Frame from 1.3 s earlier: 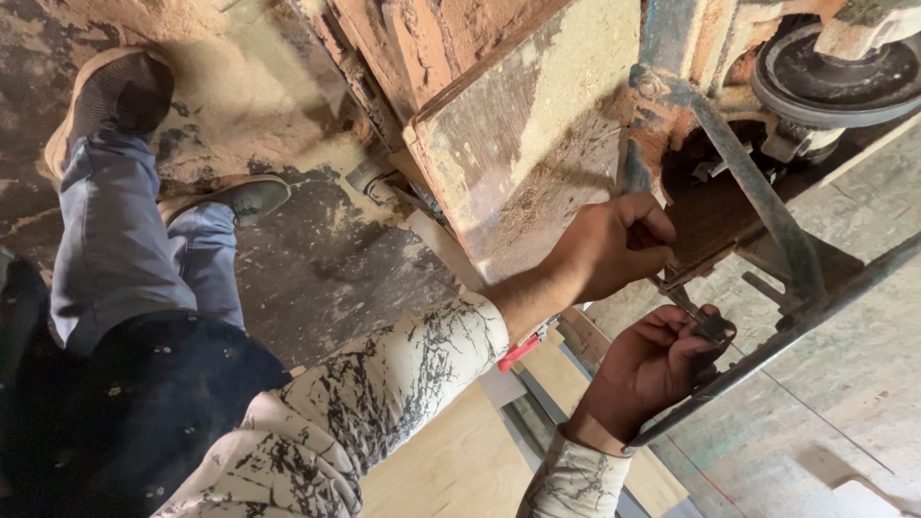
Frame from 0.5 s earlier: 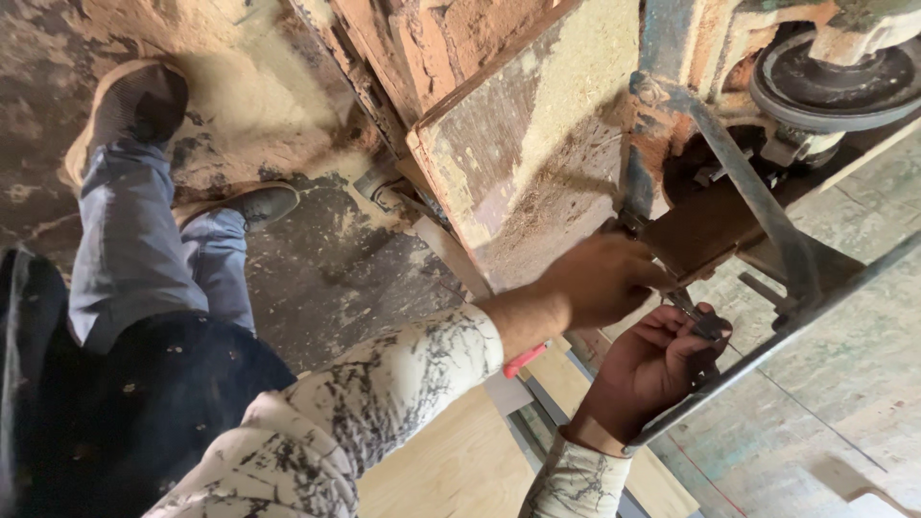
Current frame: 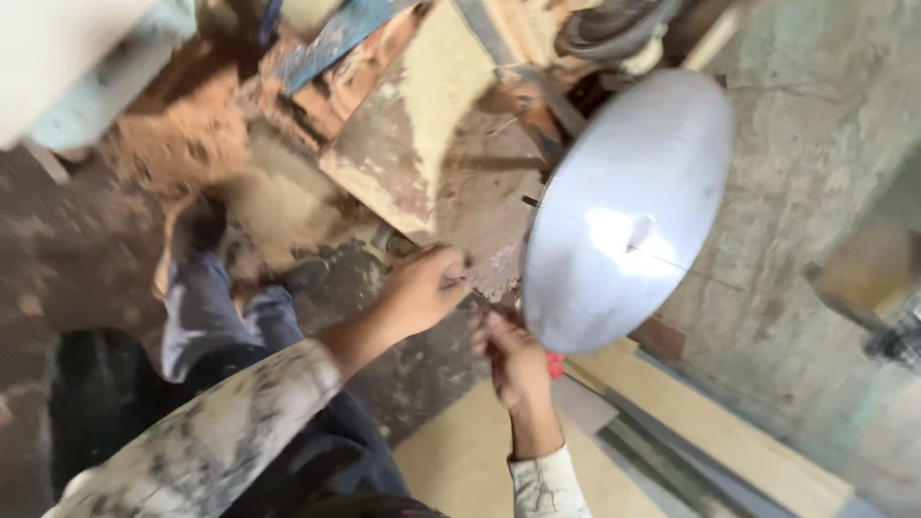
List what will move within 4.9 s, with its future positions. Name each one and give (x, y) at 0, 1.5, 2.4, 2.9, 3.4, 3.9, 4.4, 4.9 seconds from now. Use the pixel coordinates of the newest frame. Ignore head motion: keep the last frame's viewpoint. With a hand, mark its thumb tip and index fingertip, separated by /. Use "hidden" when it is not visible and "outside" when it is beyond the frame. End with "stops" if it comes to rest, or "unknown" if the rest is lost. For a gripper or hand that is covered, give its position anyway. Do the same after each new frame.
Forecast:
small dark metal blade key: (482, 302) (710, 179) (730, 171) hidden hidden hidden hidden hidden
left hand: (470, 281)/(460, 268) (701, 193)/(738, 162) (715, 185)/(748, 157) (350, 133)/(336, 105) (95, 64)/(75, 76) (112, 51)/(89, 36) outside outside
right hand: (493, 320)/(485, 314) (819, 151)/(879, 145) (755, 257)/(805, 273) outside (672, 366)/(697, 369) (407, 325)/(419, 308) (419, 284)/(431, 264) (433, 248)/(440, 225)

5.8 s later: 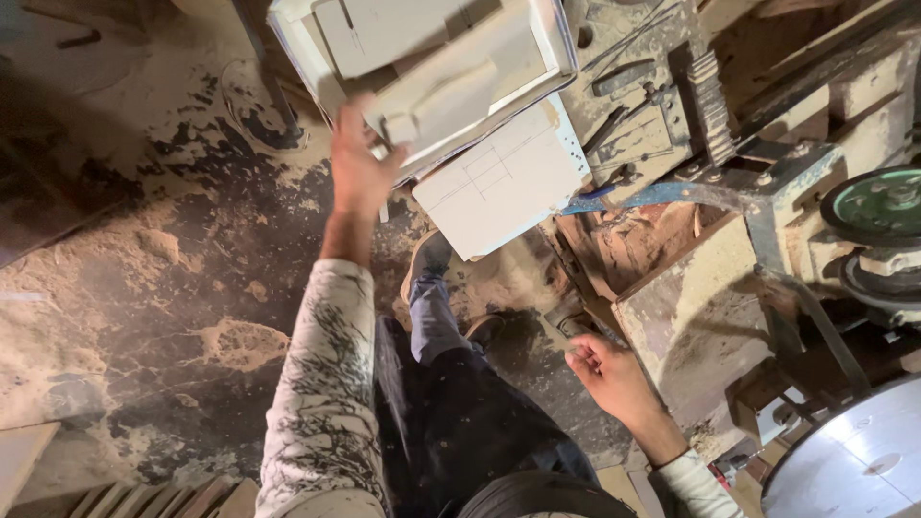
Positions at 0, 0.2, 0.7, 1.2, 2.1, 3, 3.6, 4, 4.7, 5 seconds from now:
narrow pale wood strip: (383, 210) (383, 210) (383, 210) (383, 210) (383, 210) (385, 217) (521, 304) (693, 375) (732, 317) (739, 309)
pale rectangular board with pencil markings: (497, 180) (497, 180) (497, 180) (509, 155) (492, 161) (650, 147) stops
pale board with cut-out notches: (453, 86) (436, 77) (715, 94) stops
left hand: (409, 145)/(367, 95) (386, 130)/(338, 65) (370, 187)/(344, 183) (473, 201)/(461, 188) (461, 212)/(442, 204) (398, 244)/(395, 241) (497, 320)/(498, 293) (665, 373)/(692, 365) (722, 329)/(756, 319) (724, 315)/(758, 303)
right hand: (569, 358)/(575, 342) (568, 356)/(575, 341) (564, 359)/(572, 345) (569, 365)/(576, 353) (559, 378)/(566, 364) (585, 363)/(585, 354) (548, 376)/(550, 370) (601, 379)/(604, 374) (680, 306)/(723, 309) (690, 316)/(718, 314)

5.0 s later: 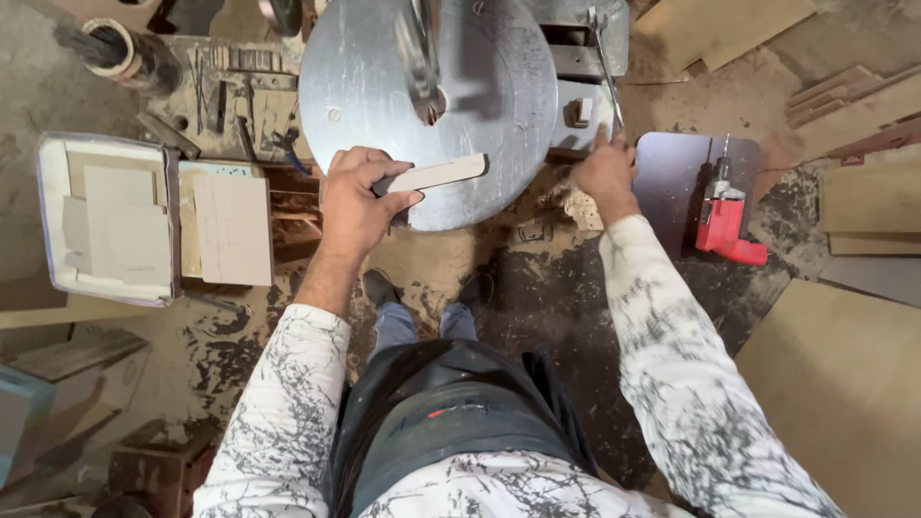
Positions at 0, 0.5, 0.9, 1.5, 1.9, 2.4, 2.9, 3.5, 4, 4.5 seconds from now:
narrow pale wood strip: (436, 174) (448, 155) (457, 147) (461, 139) (461, 138) (461, 137) (459, 139) (460, 134) (455, 147) (452, 140)
thin metal saw lever: (607, 79) (518, 92) (518, 92) (518, 92) (518, 92) (518, 92) (518, 92) hidden hidden hidden
left hand: (417, 203)/(406, 166) (424, 190)/(411, 156) (422, 184)/(419, 153) (427, 175)/(423, 146) (430, 174)/(424, 145) (431, 175)/(425, 143) (431, 175)/(425, 144) (432, 177)/(424, 146) (441, 189)/(428, 165) (454, 198)/(431, 168)
right hand: (579, 163)/(601, 122) (434, 184)/(486, 126) (435, 171)/(494, 118) (429, 166)/(495, 112) (430, 164)/(496, 112) (429, 163)/(497, 113) (429, 162)/(495, 110) (432, 163)/(489, 107) (438, 179)/(467, 112) (445, 180)/(460, 127)

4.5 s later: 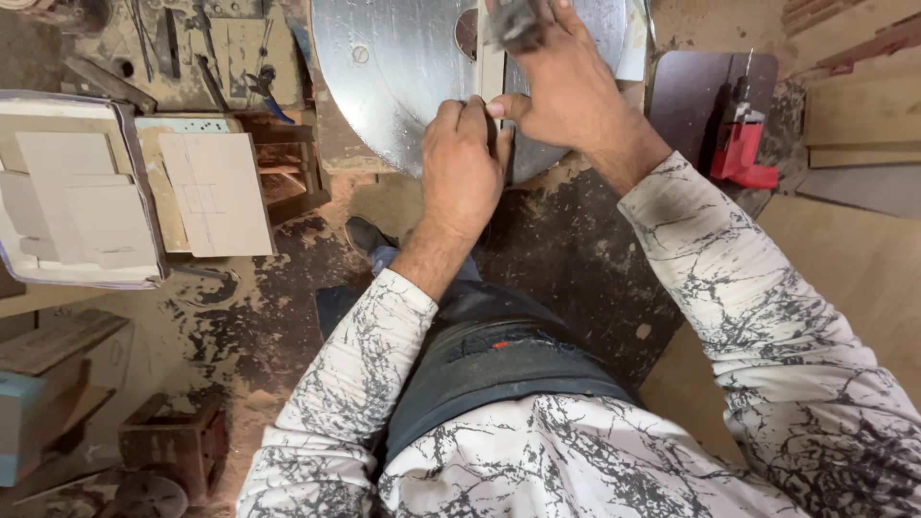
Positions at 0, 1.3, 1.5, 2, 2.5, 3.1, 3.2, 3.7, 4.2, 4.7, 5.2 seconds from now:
narrow pale wood strip: (491, 60) (480, 50) (481, 50) (479, 47) (479, 46) (479, 45) (480, 44) (479, 45) (478, 44) (478, 38) (473, 30)
left hand: (506, 132)/(478, 95) (506, 125)/(473, 89) (510, 126)/(476, 90) (506, 124)/(472, 87) (506, 121)/(472, 89) (503, 118)/(473, 85) (502, 118)/(471, 85) (496, 114)/(470, 87) (496, 107)/(468, 78) stops
right hand: (491, 110)/(508, 41) (491, 120)/outside (492, 123)/outside (492, 119)/(479, 5) (490, 115)/outside (493, 111)/(483, 1) (494, 108)/(486, 0) (491, 112)/(481, 1) (489, 101)/(477, 5) (484, 103)/outside (483, 101)/outside

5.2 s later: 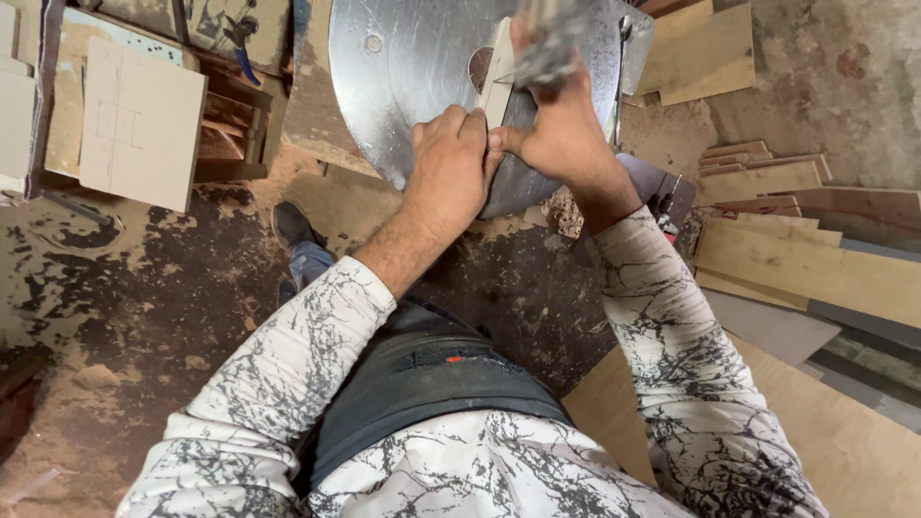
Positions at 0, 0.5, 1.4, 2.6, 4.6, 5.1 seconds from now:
narrow pale wood strip: (498, 79) (496, 82) (499, 82) (512, 84) (526, 88) (528, 91)
left hand: (498, 148)/(483, 120) (505, 148)/(484, 114) (499, 150)/(482, 140) (520, 66)/(513, 5) unknown
right hand: (487, 141)/(515, 36) (486, 137)/(526, 30) (484, 133)/(512, 43) (504, 127)/(544, 38) (495, 137)/(529, 100) (503, 137)/(533, 98)

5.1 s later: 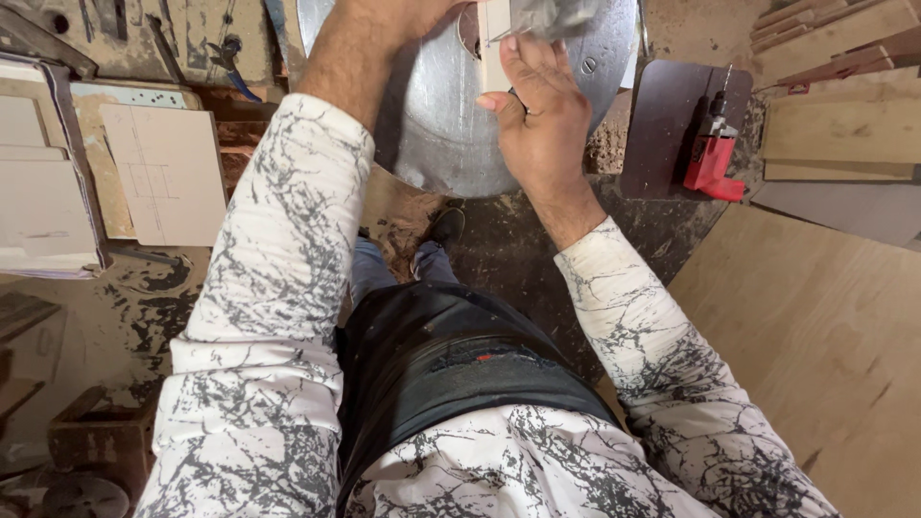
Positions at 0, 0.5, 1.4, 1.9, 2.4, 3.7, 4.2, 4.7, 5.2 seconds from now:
narrow pale wood strip: (492, 36) (493, 36) (481, 26) (478, 10) outside outside (61, 227) hidden hidden
right hand: (481, 93)/(499, 43) (525, 72)/(504, 41) (501, 51)/(492, 34) (494, 44)/(498, 19) (484, 27)/(494, 4) (574, 34)/(566, 1) (558, 215)/(560, 212) (511, 249)/(523, 245) (501, 233)/(519, 233)

